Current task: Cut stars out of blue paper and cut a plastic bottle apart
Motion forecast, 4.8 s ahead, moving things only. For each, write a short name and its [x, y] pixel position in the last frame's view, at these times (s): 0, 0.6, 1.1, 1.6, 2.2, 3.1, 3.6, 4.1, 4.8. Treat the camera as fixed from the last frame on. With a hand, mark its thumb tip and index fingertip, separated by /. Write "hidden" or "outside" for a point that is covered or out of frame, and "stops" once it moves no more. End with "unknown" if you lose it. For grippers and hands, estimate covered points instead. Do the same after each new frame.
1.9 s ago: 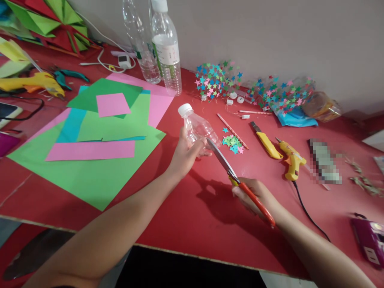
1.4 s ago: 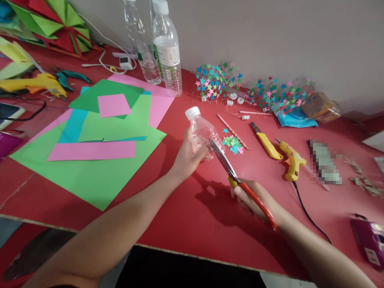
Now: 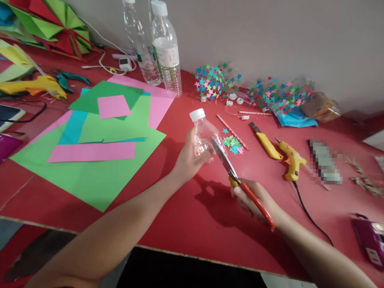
clear plastic bottle top with white cap: [206, 136] [209, 139] [209, 137] [211, 141] [213, 144] [201, 134] [231, 142] [231, 154] [238, 159]
scissors with red and yellow handles: [234, 178] [235, 177] [236, 176] [237, 179] [237, 178] [242, 169] [253, 172] [259, 176] [261, 178]
left hand: [217, 148]/[204, 127] [220, 152]/[208, 129] [219, 153]/[207, 129] [220, 158]/[209, 130] [221, 161]/[210, 132] [209, 138]/[198, 123] [236, 154]/[229, 124] [235, 164]/[228, 139] [245, 168]/[232, 146]
right hand: [230, 188]/[238, 200] [232, 186]/[236, 199] [231, 186]/[239, 200] [229, 190]/[239, 204] [231, 187]/[239, 202] [235, 176]/[237, 190] [242, 185]/[253, 193] [247, 186]/[252, 192] [248, 185]/[248, 187]

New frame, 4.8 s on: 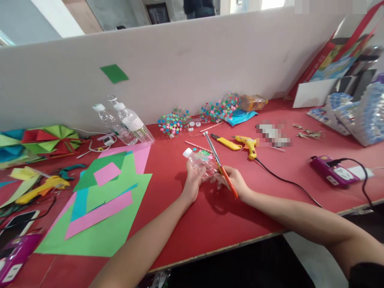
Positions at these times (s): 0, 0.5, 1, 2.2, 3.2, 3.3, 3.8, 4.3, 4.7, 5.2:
clear plastic bottle top with white cap: [200, 162] [197, 165] [200, 162] [198, 164] [196, 165] [197, 165] [193, 160] [182, 159] [201, 165] [206, 165]
scissors with red and yellow handles: [220, 166] [222, 157] [226, 159] [223, 162] [221, 163] [221, 162] [224, 158] [222, 167] stops
left hand: [206, 166]/[197, 156] [205, 164]/[193, 157] [208, 165]/[199, 158] [205, 168]/[198, 158] [205, 165]/[199, 160] [205, 165]/[199, 160] [199, 160]/[193, 157] [189, 157]/[184, 155] [213, 168]/[200, 158] [216, 176]/[206, 162]
right hand: [211, 175]/[217, 178] [212, 169]/[219, 172] [215, 167]/[219, 172] [210, 174]/[216, 179] [208, 175]/[217, 182] [209, 175]/[216, 181] [213, 169]/[222, 176] [216, 178]/[228, 177] [217, 178]/[221, 177] [218, 177]/[222, 177]

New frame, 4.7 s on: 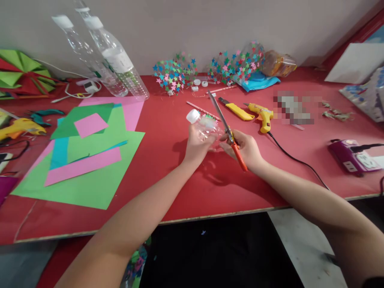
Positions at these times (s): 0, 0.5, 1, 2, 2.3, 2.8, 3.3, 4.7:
clear plastic bottle top with white cap: [205, 129] [210, 129] [211, 130] [212, 135] [211, 134] [204, 133] [182, 117] [170, 121]
scissors with red and yellow handles: [231, 137] [228, 136] [233, 135] [232, 130] [230, 132] [225, 136] [233, 130] [222, 149]
left hand: [219, 134]/[204, 122] [221, 143]/[210, 127] [222, 132]/[212, 123] [212, 129]/[212, 128] [214, 130]/[212, 128] [215, 128]/[207, 123] [190, 112]/[183, 108] [176, 117]/[163, 108]
right hand: [223, 146]/[227, 146] [223, 145]/[227, 147] [224, 144]/[229, 146] [228, 140]/[238, 140] [227, 142]/[239, 142] [228, 144]/[234, 142] [223, 143]/[231, 144] [218, 163]/[229, 167]

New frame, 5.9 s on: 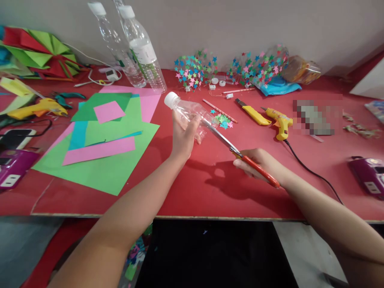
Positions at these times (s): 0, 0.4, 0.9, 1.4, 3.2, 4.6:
clear plastic bottle top with white cap: [189, 114] [189, 113] [190, 114] [194, 116] [201, 121] [203, 123]
left hand: [199, 113]/[187, 104] [199, 113]/[183, 102] [201, 114]/[181, 101] [204, 118]/[190, 103] [212, 129]/[198, 109] [214, 130]/[200, 112]

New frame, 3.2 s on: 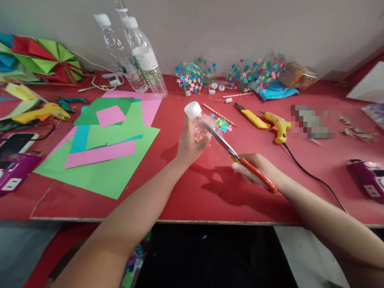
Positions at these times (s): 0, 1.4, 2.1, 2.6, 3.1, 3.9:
clear plastic bottle top with white cap: [200, 126] [202, 127] [210, 133] [217, 136] [215, 137] [216, 142]
scissors with red and yellow handles: [236, 156] [235, 157] [247, 139] [248, 138] [256, 137] [230, 148]
left hand: [211, 133]/[198, 114] [212, 135]/[200, 117] [216, 135]/[211, 120] [219, 137]/[222, 126] [220, 137]/[217, 125] [223, 139]/[221, 131]
right hand: [227, 167]/[244, 175] [225, 168]/[241, 175] [234, 147]/[245, 157] [234, 145]/[244, 153] [240, 145]/[245, 150] [225, 156]/[239, 160]

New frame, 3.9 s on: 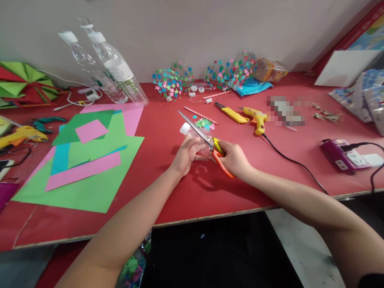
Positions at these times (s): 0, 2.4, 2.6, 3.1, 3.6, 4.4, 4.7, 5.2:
clear plastic bottle top with white cap: [197, 142] hidden [173, 129] [172, 128] [172, 128] [173, 128] [177, 129] [177, 130]
scissors with red and yellow handles: [211, 146] [218, 152] [218, 153] [218, 154] stops
right hand: [207, 154]/[221, 156] [213, 164]/[231, 166] [212, 165]/[230, 167] [212, 166]/[225, 170] [209, 166]/[229, 169] [208, 167]/[225, 170] stops

